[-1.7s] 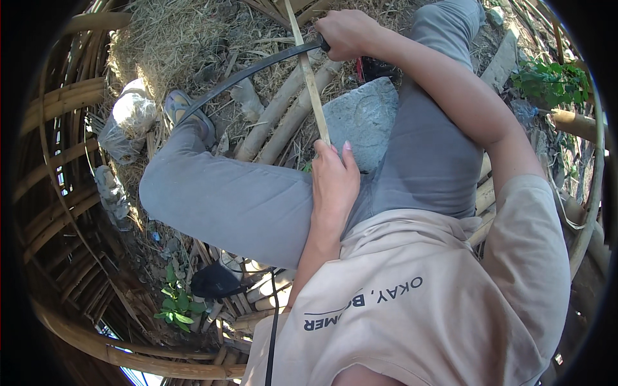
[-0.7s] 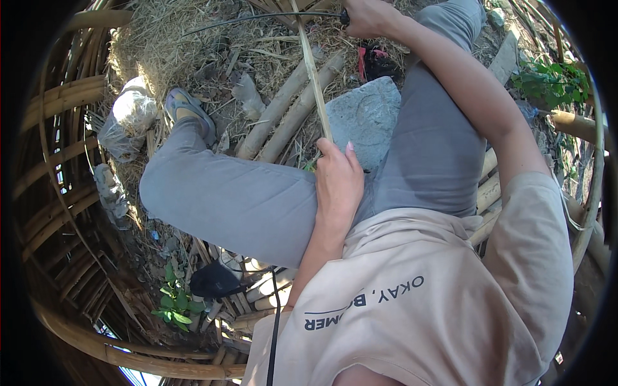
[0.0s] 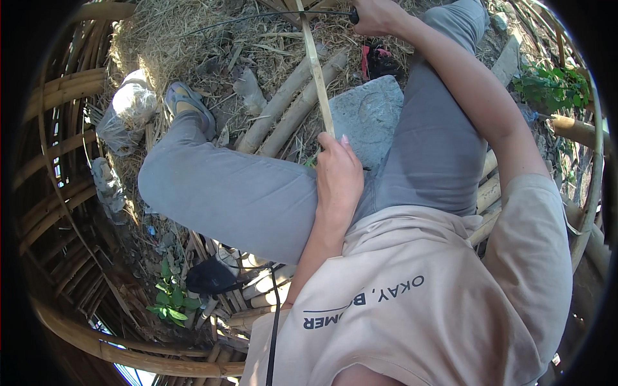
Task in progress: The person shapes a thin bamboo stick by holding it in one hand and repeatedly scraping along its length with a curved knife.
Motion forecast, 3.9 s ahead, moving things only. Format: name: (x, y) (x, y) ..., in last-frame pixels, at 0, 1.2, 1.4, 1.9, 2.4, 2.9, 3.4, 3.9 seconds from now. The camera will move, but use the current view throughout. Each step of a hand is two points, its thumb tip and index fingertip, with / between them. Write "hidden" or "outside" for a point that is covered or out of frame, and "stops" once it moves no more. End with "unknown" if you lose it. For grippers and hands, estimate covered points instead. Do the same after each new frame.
curved knife with black handle: (282, 14) (268, 46) (271, 46) (268, 52) (271, 28) (263, 60) (257, 66) (261, 51)
right hand: (361, 26)/(365, 21) (354, 39)/(359, 30) (357, 36)/(362, 26) (354, 38)/(353, 27) (358, 35)/(363, 28) (348, 37)/(346, 29) (344, 40)/(343, 32) (345, 41)/(352, 32)

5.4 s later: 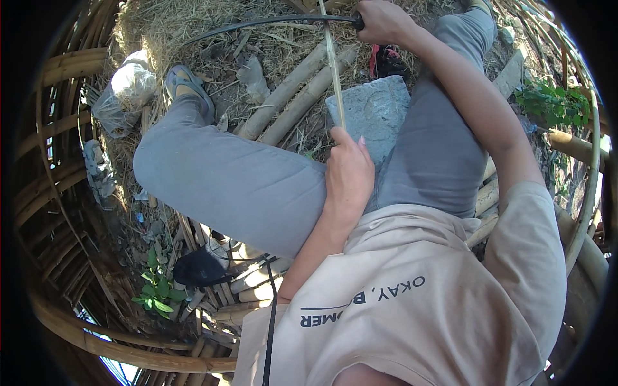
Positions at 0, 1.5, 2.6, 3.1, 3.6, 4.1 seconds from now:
curved knife with black handle: (280, 18) (290, 3) (274, 23) (275, 35) (271, 41) (275, 36)

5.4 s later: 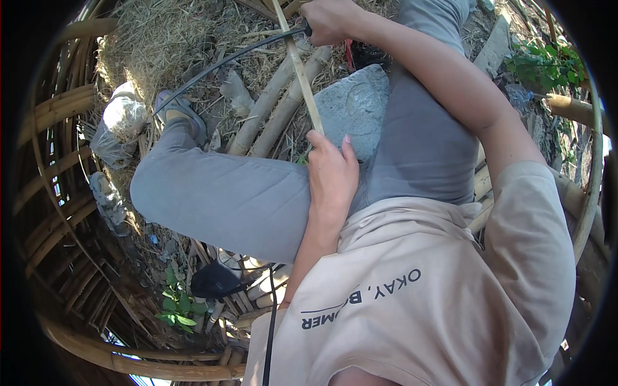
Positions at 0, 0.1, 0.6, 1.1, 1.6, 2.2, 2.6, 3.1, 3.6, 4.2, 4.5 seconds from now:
curved knife with black handle: (238, 54) (240, 37) (239, 46) (238, 49) (243, 43) (248, 41) (256, 22) (246, 40) (241, 59) (242, 48) (249, 18)
right hand: (321, 34)/(325, 27) (323, 23)/(329, 17) (320, 33)/(328, 25) (323, 32)/(329, 25) (328, 31)/(333, 25) (336, 30)/(341, 21) (337, 20)/(343, 14) (331, 24)/(336, 17) (323, 34)/(328, 26) (326, 29)/(331, 22) (332, 16)/(336, 7)

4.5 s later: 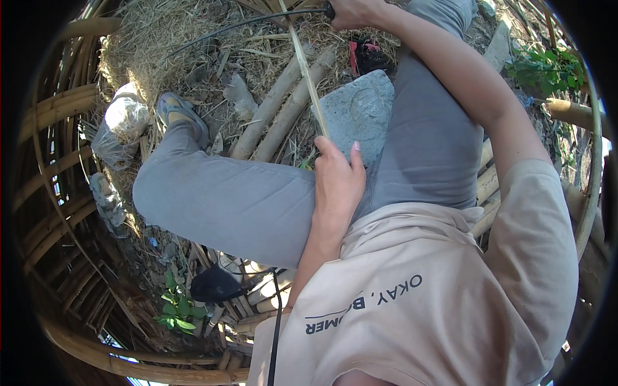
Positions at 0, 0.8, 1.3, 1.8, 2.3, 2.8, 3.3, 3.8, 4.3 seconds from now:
curved knife with black handle: (254, 20) (257, 24) (249, 50) (246, 75) (253, 80) (251, 67) (251, 41) (250, 42) (258, 28)
right hand: (337, 20)/(341, 11) (339, 24)/(343, 17) (333, 39)/(339, 31) (334, 50)/(335, 41) (336, 52)/(335, 42) (337, 49)/(342, 41) (339, 40)/(345, 32) (338, 37)/(343, 30) (340, 26)/(347, 20)

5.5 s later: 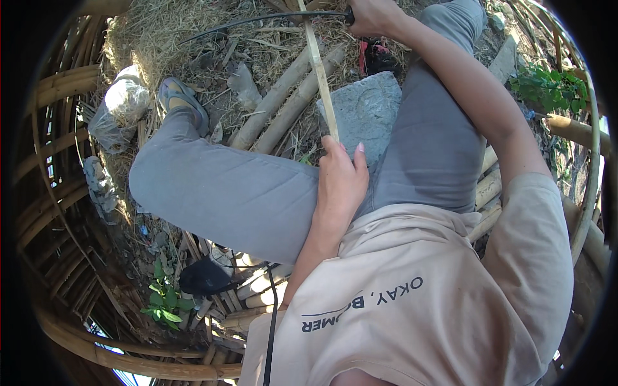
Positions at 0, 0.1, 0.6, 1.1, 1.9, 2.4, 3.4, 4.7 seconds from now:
thin bamboo stick: (325, 96) (324, 99) (328, 94) (325, 96) (325, 97) (375, 104) (326, 89) (326, 92)
curved knife with black handle: (273, 16) (271, 26) (283, 5) (272, 21) (279, 27) (297, 24) outside (263, 48)
left hand: (357, 148)/(338, 148) (357, 149)/(338, 149) (360, 148)/(337, 147) (360, 149)/(339, 150) (360, 149)/(336, 146) (368, 157)/(349, 157) (336, 129)/(350, 141) (333, 127)/(346, 137)
right hand: (356, 29)/(363, 21) (355, 31)/(362, 25) (361, 24)/(370, 19) (359, 30)/(365, 23) (362, 33)/(370, 25) (369, 36)/(374, 28) (362, 16)/(359, 8) (345, 49)/(349, 42)

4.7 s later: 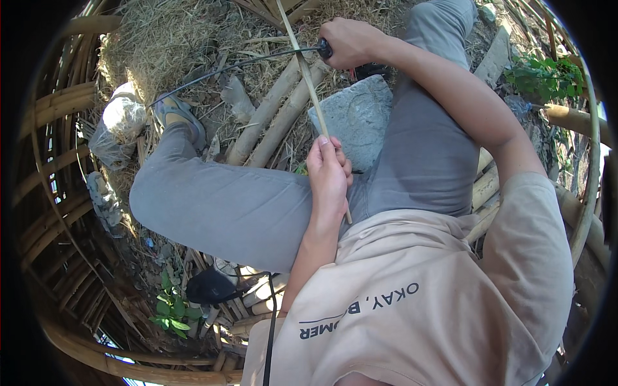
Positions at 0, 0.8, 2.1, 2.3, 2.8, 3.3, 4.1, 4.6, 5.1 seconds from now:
curved knife with black handle: (251, 61) (249, 42) (249, 52) (253, 29) (256, 41) (253, 63) (263, 39) (251, 68) (251, 72)
left hand: (324, 137)/(338, 146) (327, 133)/(340, 144) (329, 133)/(342, 146) (328, 134)/(341, 147) (330, 135)/(343, 149) (332, 135)/(343, 148) (323, 136)/(340, 156) stops
right hand: (332, 55)/(336, 48) (342, 34)/(346, 25) (336, 40)/(336, 30) (337, 36)/(339, 26) (338, 40)/(339, 30) (338, 47)/(338, 37) (349, 35)/(350, 26) (335, 45)/(334, 36) (336, 47)/(335, 36)

